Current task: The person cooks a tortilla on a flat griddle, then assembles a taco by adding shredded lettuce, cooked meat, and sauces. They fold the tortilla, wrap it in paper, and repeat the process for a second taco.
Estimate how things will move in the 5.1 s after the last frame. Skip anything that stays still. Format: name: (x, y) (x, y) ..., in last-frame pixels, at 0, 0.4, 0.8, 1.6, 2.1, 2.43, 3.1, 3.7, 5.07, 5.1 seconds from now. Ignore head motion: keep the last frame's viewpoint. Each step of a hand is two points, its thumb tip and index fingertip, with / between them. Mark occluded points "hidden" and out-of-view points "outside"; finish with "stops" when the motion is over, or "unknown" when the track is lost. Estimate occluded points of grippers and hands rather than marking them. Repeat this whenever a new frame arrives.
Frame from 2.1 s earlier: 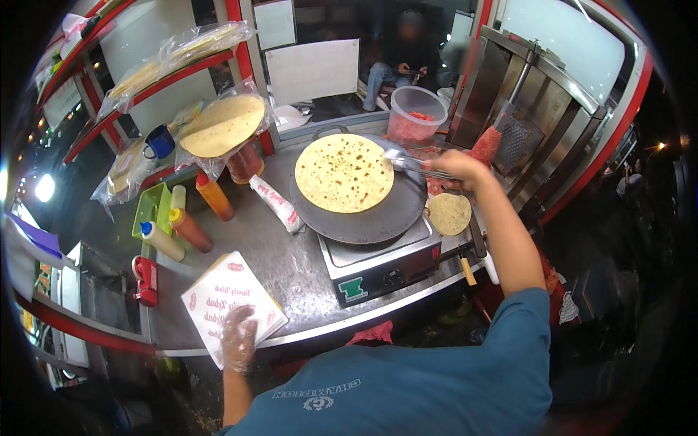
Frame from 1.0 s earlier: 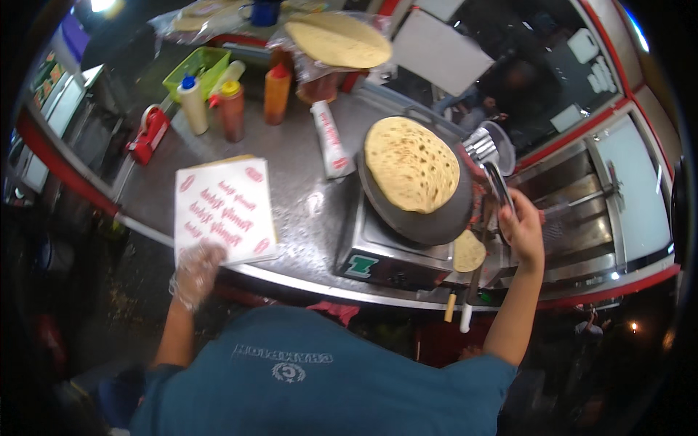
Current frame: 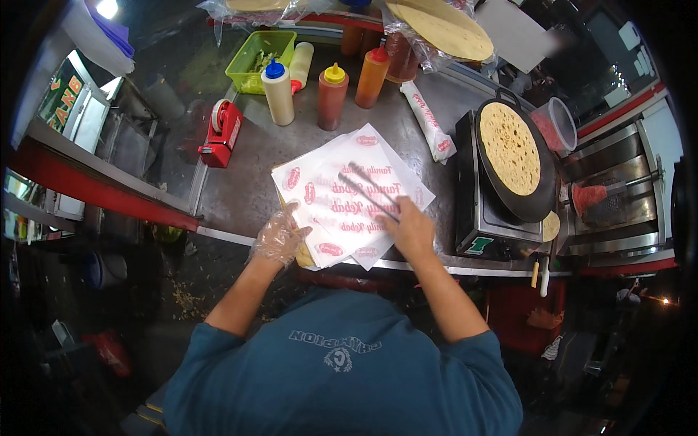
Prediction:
metal tongs: (369, 191) (435, 170) (531, 140) (532, 133) (409, 206) (401, 219) (521, 255) (502, 234) (513, 239) (508, 233)
large browned tortilla: (509, 148) (509, 148) (494, 141) (505, 123) (363, 194) (356, 193) stops
pale tortilla: (440, 27) (440, 27) (440, 27) (440, 27) (440, 27) (440, 27) (546, 71) (519, 158) stops
printed wrapping paper sheet: (360, 198) (374, 200) (387, 204) (366, 201) stops
left hand: (307, 233)/(293, 208) (299, 222)/(283, 199) (370, 224)/(370, 208) (317, 160)/(322, 158) (292, 156)/(323, 162) (369, 108)/(367, 90) (543, 30)/(548, 22) (584, 148)/(583, 138) (386, 286)/(385, 278) (378, 270)/(378, 263)
right hand: (385, 218)/(404, 205) (435, 211)/(450, 197) (536, 160)/(539, 154) (548, 158)/(546, 152) (422, 230)/(423, 229) (403, 243)/(411, 232) (515, 281)/(519, 270) (487, 248)/(503, 244) (494, 261)/(510, 250) (490, 260)/(506, 247)

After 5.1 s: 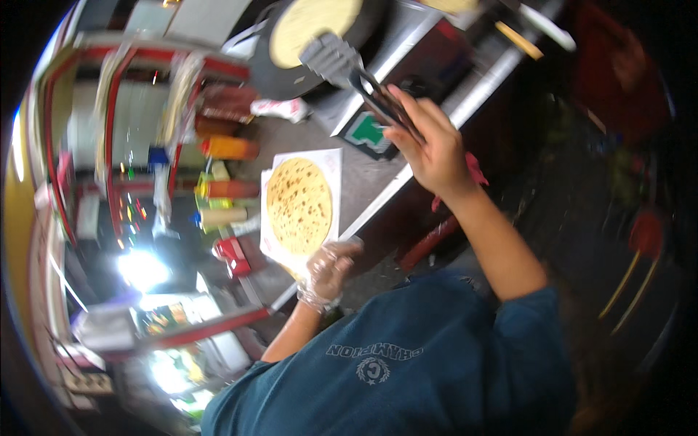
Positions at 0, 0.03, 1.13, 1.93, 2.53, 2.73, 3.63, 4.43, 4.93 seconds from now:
metal tongs: (365, 87) (342, 99) (303, 172) (303, 178) (318, 179) (310, 170) (300, 187) (290, 182) (318, 180)
left hand: (350, 261)/(353, 252) (337, 253)/(339, 245) (325, 245)/(289, 236) (334, 245)/(294, 228) (335, 246)/(291, 230) (336, 250)/(294, 229) (338, 254)/(294, 231) stops
right hand: (381, 135)/(391, 93) (371, 145)/(377, 101) (321, 178)/(314, 162) (324, 190)/(313, 175) (337, 189)/(332, 172) (333, 190)/(327, 173) (321, 193)/(314, 179) (312, 205)/(311, 190) (342, 199)/(335, 182)

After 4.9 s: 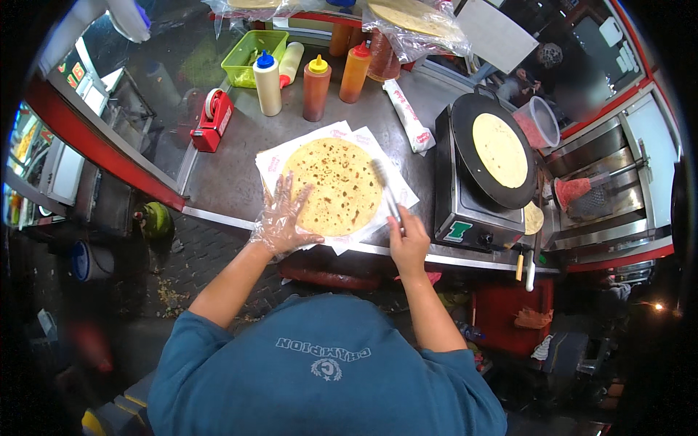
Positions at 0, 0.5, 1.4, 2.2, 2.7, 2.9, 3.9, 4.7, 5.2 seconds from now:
metal tongs: (387, 193) (365, 207) (394, 199) (367, 178) (438, 178) (483, 198) (471, 219) (459, 214) (451, 218)
large browned tortilla: (332, 186) (332, 186) (332, 186) (330, 189) (395, 162) (446, 169) (446, 193) (437, 190) (433, 197)
printed wrapping paper sheet: (347, 191) (347, 191) (347, 191) (340, 190) (329, 207) (340, 194) (344, 214) (341, 194) (332, 193)
right hand: (387, 222)/(395, 209) (378, 231)/(383, 218) (397, 228)/(404, 219) (381, 198)/(378, 204) (469, 218)/(470, 201) (493, 250)/(494, 233) (475, 263)/(471, 248) (465, 257)/(459, 243) (458, 258)/(451, 245)

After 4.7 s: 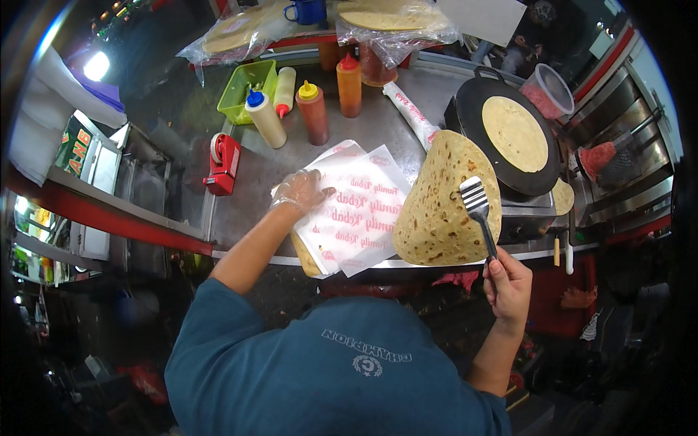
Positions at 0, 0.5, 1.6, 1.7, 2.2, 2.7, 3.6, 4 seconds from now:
metal tongs: (481, 216) (474, 220) (469, 207) (487, 204) (488, 178) (477, 187) (425, 213) (416, 220)
large browned tortilla: (448, 202) (445, 209) (447, 203) (457, 195) (441, 172) (423, 194) (366, 215) (357, 213)
printed wrapping paper sheet: (362, 211) (355, 211) (356, 214) (355, 224) (366, 228) (348, 226) (357, 215) (357, 215)
left hand: (334, 193)/(314, 178) (338, 180)/(319, 155) (333, 178)/(320, 163) (337, 203)/(337, 185) (344, 180)/(341, 164) (346, 213)/(335, 203) (283, 191)/(283, 205) (318, 272)/(325, 283)
right hand: (492, 261)/(486, 245) (486, 262)/(477, 249) (482, 250)/(476, 234) (496, 251)/(489, 233) (505, 233)/(494, 211) (495, 234)/(478, 223) (443, 232)/(439, 242) (431, 233)/(425, 243)

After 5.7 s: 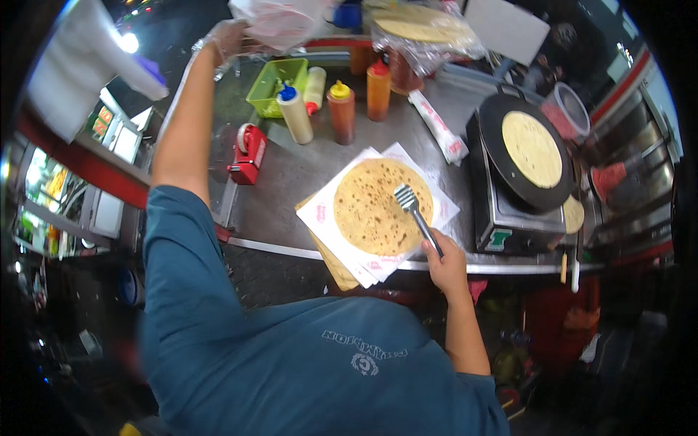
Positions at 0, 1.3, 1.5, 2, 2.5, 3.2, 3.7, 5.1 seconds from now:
metal tongs: (418, 216) (374, 278) (381, 273) (374, 269) (579, 181) (563, 160) (405, 220) (445, 225)
pale tortilla: (532, 149) (532, 149) (532, 149) (532, 149) (532, 149) (509, 136) (518, 137) (518, 137)
left hand: (247, 24)/(254, 28) (312, 210)/(298, 199) (312, 208)/(297, 202) (306, 195)/(298, 195) (312, 199)/(298, 190) (312, 212)/(295, 204) (329, 217)/(318, 215) (286, 111)/(284, 108)
right hand: (425, 244)/(430, 230) (397, 272)/(397, 266) (402, 270)/(403, 265) (396, 279)/(403, 267) (584, 180)/(579, 192) (580, 163)/(578, 171) (420, 247)/(423, 233) (443, 255)/(446, 246)

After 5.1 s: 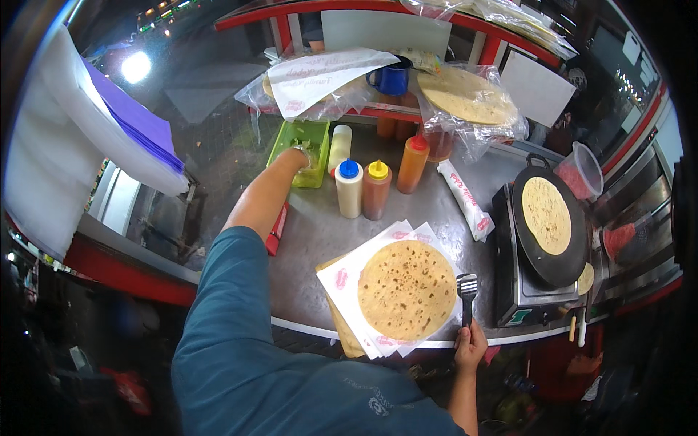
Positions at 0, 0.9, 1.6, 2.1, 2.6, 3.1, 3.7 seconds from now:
metal tongs: (467, 300) (447, 283) (453, 296) (454, 319) (463, 315) (590, 259) (597, 188)
pale tortilla: (546, 216) (546, 216) (546, 216) (546, 216) (546, 216) (546, 216) (567, 206)
handful of shredded lettuce: (304, 156) (410, 281) (400, 292) (407, 291) (400, 292) stops
left hand: (306, 167)/(303, 162) (414, 292)/(408, 260) (386, 290)/(392, 275) (406, 304)/(407, 277) (289, 146)/(289, 138) (279, 130)/(278, 130) (369, 294)/(370, 281)
right hand: (463, 329)/(466, 319) (455, 308)/(459, 296) (461, 317)/(468, 301) (465, 341)/(474, 325) (462, 339)/(472, 325) (588, 280)/(577, 290) (601, 206)/(594, 203)

